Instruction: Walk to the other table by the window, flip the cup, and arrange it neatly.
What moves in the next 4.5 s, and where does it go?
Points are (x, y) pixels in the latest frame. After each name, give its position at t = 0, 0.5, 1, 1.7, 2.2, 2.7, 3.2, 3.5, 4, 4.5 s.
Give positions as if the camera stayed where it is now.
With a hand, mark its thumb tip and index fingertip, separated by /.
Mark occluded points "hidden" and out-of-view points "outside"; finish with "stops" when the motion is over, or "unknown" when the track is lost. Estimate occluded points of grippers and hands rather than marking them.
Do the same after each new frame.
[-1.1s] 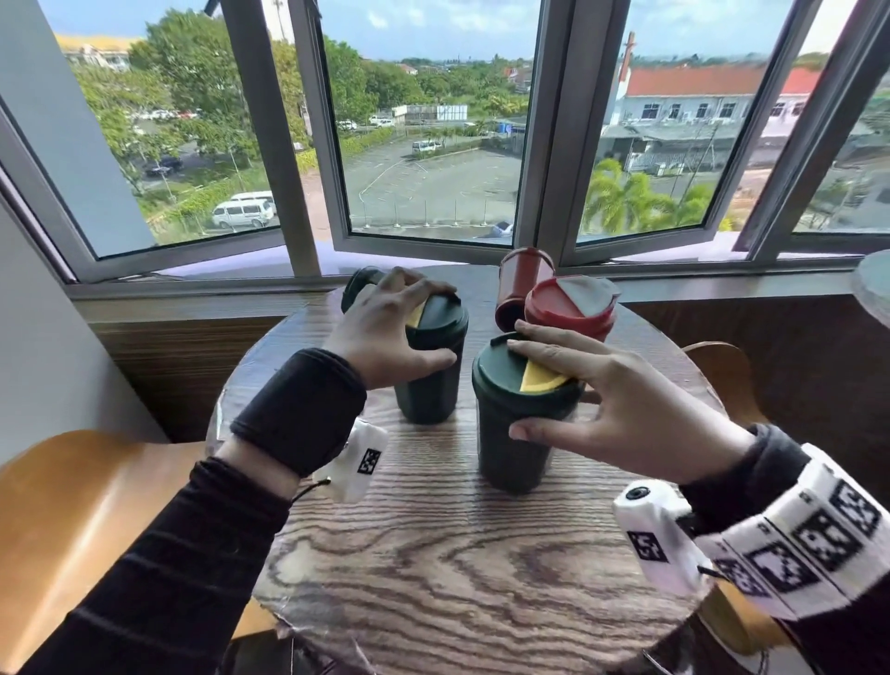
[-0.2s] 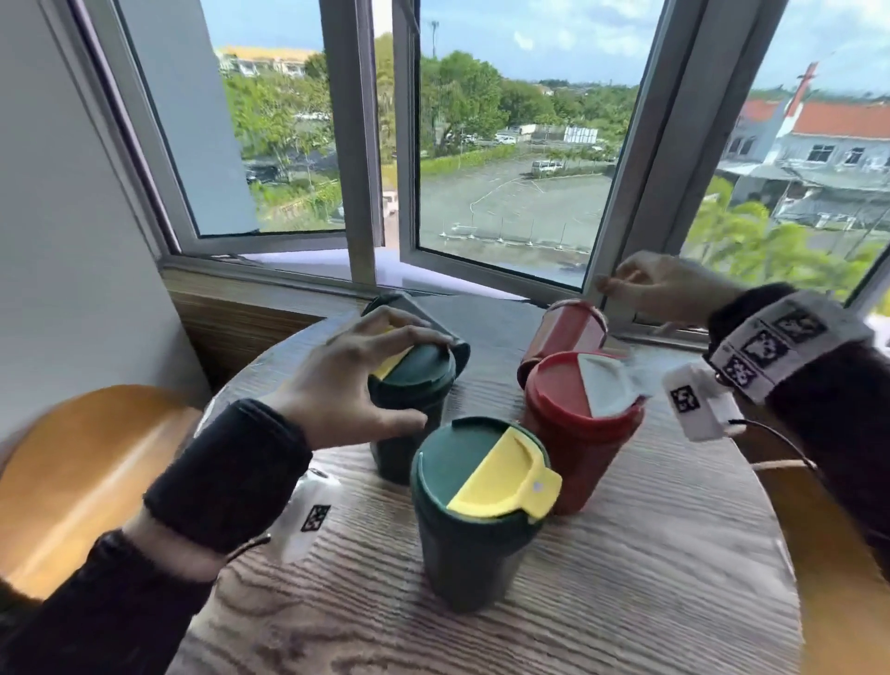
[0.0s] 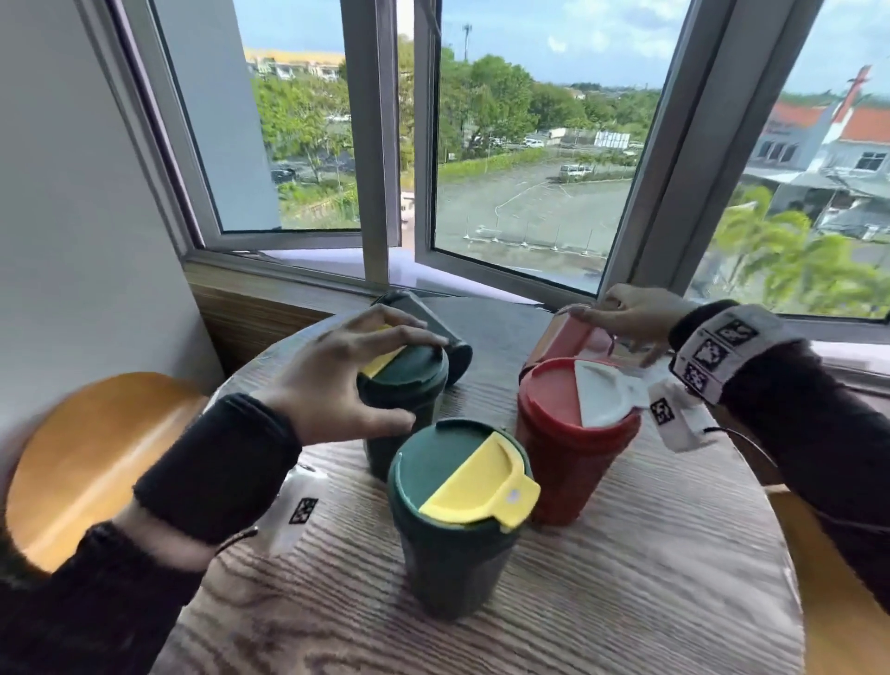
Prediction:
red cup with grey lid flap: (567, 344) (567, 337) (584, 323) (564, 337) stops
green cup with yellow lid flap: (427, 331) (427, 331) (427, 331) (427, 331) (427, 331) (424, 342) (425, 324) (445, 326) (449, 328) (439, 324)
left hand: (413, 419)/(446, 347) (414, 417)/(444, 343) (414, 416)/(445, 344) (414, 414)/(442, 340) (372, 404)/(397, 335) (374, 406)/(398, 330) (374, 406)/(398, 333) (373, 406)/(399, 332) stops
right hand: (565, 305)/(600, 317) (569, 341)/(591, 323) (589, 369)/(609, 298) (584, 303)/(587, 265) (432, 234)/(437, 205) (373, 327)/(377, 292) (409, 314)/(412, 271) (446, 323)/(458, 284) (457, 315)/(473, 285) (536, 252)/(563, 240)

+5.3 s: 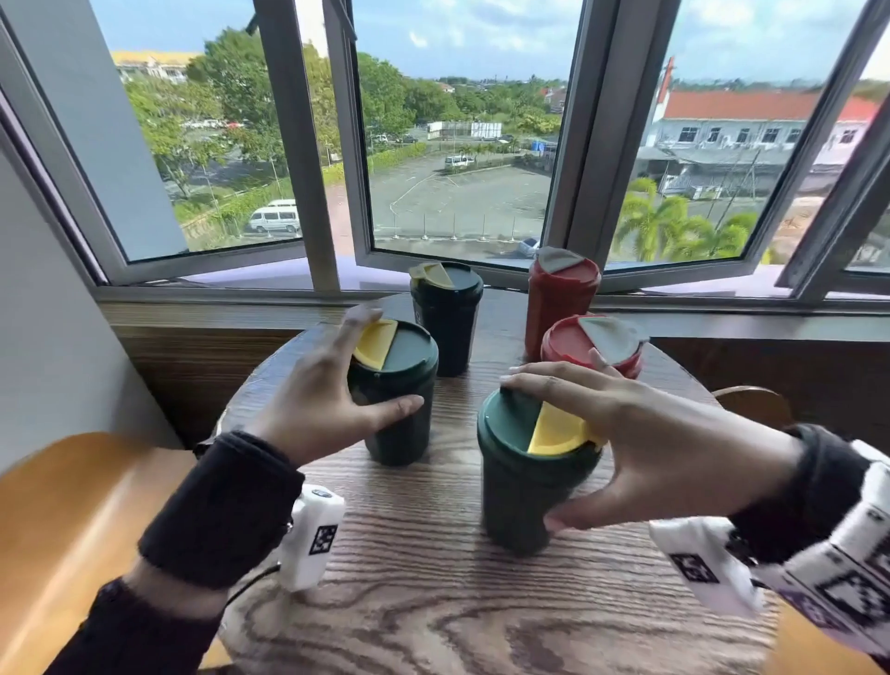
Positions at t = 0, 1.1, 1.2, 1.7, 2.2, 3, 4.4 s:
green cup with yellow lid flap: (395, 390) (403, 414) (403, 414) (404, 414) (416, 412) (412, 411) (402, 412)
green cup with yellow lid flap: (531, 465) (520, 472) (511, 473) (486, 481) (477, 489) (470, 499) (474, 496)
left hand: (421, 407)/(390, 311) (409, 451)/(393, 336) (409, 452)/(391, 338) (404, 464)/(390, 340) (416, 450)/(409, 335) (414, 450)/(407, 337) (361, 478)/(354, 353)
right hand: (544, 527)/(492, 371) (522, 539)/(509, 374) (503, 539)/(501, 376) (460, 549)/(485, 386) (442, 563)/(481, 404) (429, 576)/(476, 422) (537, 546)/(510, 385)

